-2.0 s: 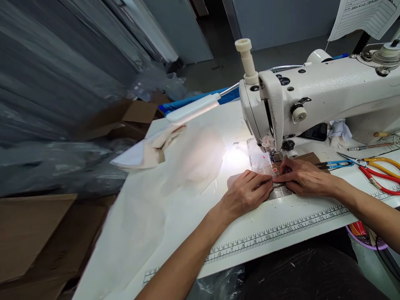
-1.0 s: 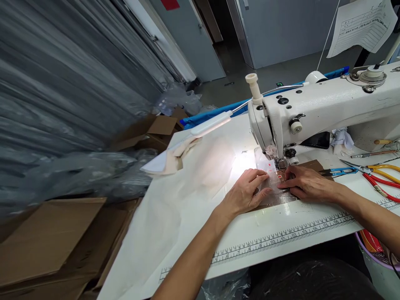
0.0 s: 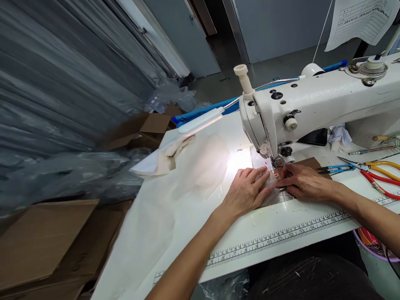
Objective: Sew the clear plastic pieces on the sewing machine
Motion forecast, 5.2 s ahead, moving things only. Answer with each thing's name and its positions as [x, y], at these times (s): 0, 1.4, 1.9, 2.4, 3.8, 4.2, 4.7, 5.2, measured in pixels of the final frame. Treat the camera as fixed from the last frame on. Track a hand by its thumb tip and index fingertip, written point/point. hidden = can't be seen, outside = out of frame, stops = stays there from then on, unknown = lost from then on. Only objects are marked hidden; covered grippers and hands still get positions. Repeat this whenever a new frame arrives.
translucent plastic piece: [270, 179] [267, 172] [269, 174] [269, 174] [267, 174] [266, 169] [264, 164] [258, 154]
left hand: [270, 186]/[272, 173] [268, 174]/[270, 165] [270, 182]/[272, 184] [272, 186]/[274, 186] [269, 190]/[273, 188] [270, 187]/[274, 181] [271, 184]/[272, 173] [272, 182]/[270, 171]
right hand: [285, 185]/[273, 189] [285, 180]/[275, 179] [286, 179]/[274, 179] [286, 179]/[274, 180] [286, 180]/[273, 177] [283, 178]/[271, 173] [283, 176]/[273, 172] [284, 162]/[285, 170]

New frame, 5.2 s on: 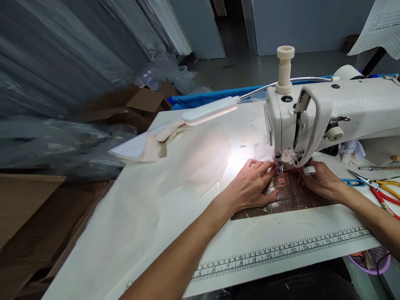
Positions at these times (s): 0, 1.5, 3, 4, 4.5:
translucent plastic piece: hidden hidden hidden [259, 192] [278, 212]
left hand: [279, 189]/[277, 175] [266, 153]/[266, 158] [209, 171]/[203, 162] [245, 183]/[246, 184] [286, 213]/[282, 205]
right hand: [295, 169]/[293, 177] [297, 178]/[291, 174] unknown

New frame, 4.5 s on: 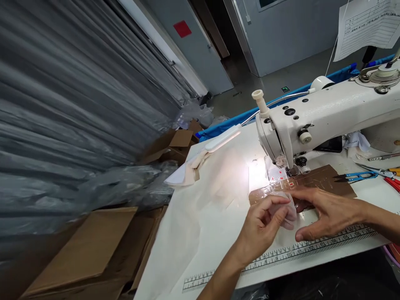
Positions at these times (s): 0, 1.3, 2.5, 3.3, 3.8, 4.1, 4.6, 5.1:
translucent plastic piece: [284, 208] [284, 197] [287, 202] [288, 204] [272, 196] [270, 193] [280, 194] [277, 188]
left hand: [287, 207]/[288, 202] [224, 187]/[223, 179] [271, 184]/[273, 181] [293, 196]/[288, 203] [275, 175]/[269, 187] [274, 171]/[268, 171] [285, 195]/[290, 184] [274, 182]/[277, 181]
right hand: [296, 239]/[276, 197] [303, 194]/[293, 195] [305, 183]/[295, 184] [294, 213]/[280, 208] [295, 193]/[289, 191] [291, 178]/[292, 182] [290, 177]/[289, 178] [290, 186]/[295, 186]

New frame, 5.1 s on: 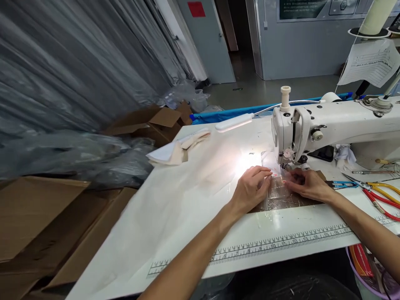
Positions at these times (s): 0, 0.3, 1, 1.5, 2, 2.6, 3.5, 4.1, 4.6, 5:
left hand: [271, 176]/[273, 176] [276, 184]/[279, 171] [279, 186]/[280, 186] [279, 186]/[286, 187] [281, 188]/[283, 187] [280, 188]/[284, 190] [280, 188]/[282, 191] [279, 190]/[281, 192] [282, 194]/[281, 193] [279, 184]/[280, 182]
right hand: [285, 182]/[289, 184] [288, 182]/[286, 183] [294, 179]/[290, 181] [289, 185]/[280, 182] [291, 183]/[280, 177] [289, 187]/[279, 182] [291, 187]/[280, 183] [294, 181]/[282, 179] [293, 192]/[280, 192] [292, 192]/[281, 192]

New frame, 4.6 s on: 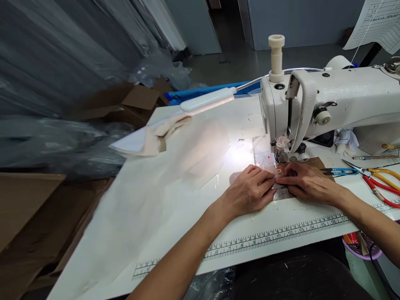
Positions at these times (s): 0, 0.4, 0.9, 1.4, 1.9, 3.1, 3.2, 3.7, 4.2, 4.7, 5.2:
translucent plastic piece: [270, 174] [271, 173] [271, 172] [270, 166] [270, 165] [270, 170] [271, 169] [271, 169] [271, 166] [268, 159] [265, 152]
left hand: [276, 187]/[275, 185] [273, 176]/[274, 173] [274, 177]/[276, 171] [274, 172]/[275, 163] [273, 172]/[276, 162] [273, 181]/[277, 181] [273, 181]/[278, 181] [274, 183]/[277, 183] [271, 184]/[276, 182] [271, 179]/[276, 171] [274, 177]/[273, 168]
right hand: [288, 183]/[274, 183] [287, 183]/[275, 183] [286, 183]/[277, 183] [286, 177]/[277, 175] [285, 178]/[275, 174] [287, 175]/[276, 173] [287, 175]/[276, 173] [287, 176]/[276, 173] [287, 176]/[275, 171] [285, 175]/[274, 169] [284, 174]/[275, 167]

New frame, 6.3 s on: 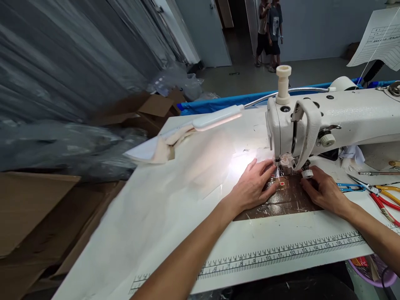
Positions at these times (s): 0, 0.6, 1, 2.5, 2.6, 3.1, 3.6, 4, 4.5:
translucent plastic piece: [266, 158] [262, 145] [259, 136] hidden hidden hidden hidden hidden hidden
translucent plastic piece: hidden hidden hidden [242, 248] [261, 237] [262, 218] [295, 246] [269, 200] [283, 199]
right hand: [303, 179]/[296, 175] [303, 181]/[294, 179] [303, 183]/[292, 183] [300, 189]/[294, 186] [301, 190]/[293, 186] [301, 190]/[291, 191] [306, 227]/[282, 201] [307, 182]/[297, 173] [304, 184]/[293, 179]

